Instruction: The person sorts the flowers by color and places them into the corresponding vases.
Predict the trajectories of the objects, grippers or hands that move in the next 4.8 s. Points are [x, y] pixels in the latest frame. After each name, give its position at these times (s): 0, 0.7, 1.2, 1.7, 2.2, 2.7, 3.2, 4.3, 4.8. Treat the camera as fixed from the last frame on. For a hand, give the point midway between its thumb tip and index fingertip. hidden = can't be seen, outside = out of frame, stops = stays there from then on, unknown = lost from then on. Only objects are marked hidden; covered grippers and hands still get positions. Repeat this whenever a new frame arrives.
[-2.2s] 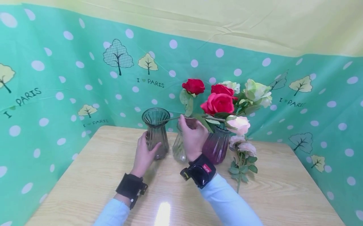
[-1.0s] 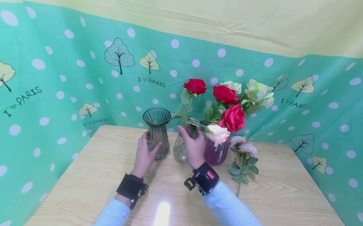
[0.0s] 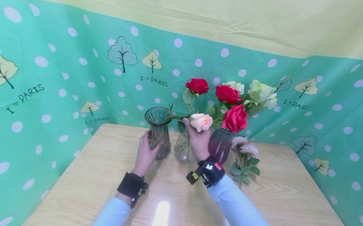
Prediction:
pink peony branch with bud: [244, 164] [244, 164] [244, 164] [244, 164] [242, 163] [242, 159] [239, 157] [237, 156] [240, 155]
right hand: [185, 120] [185, 133] [244, 166] [251, 179] [245, 174] [243, 164] [239, 162] [236, 161] [234, 163]

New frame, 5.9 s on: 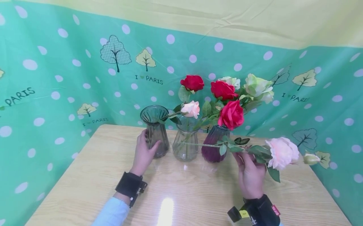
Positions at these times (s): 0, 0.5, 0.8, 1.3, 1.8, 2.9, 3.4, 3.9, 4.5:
pink peony branch with bud: [255, 151] [250, 141] [247, 138] [225, 131] hidden hidden [184, 106] [185, 105] hidden
right hand: [244, 147] [234, 133] [229, 130] [205, 128] unknown

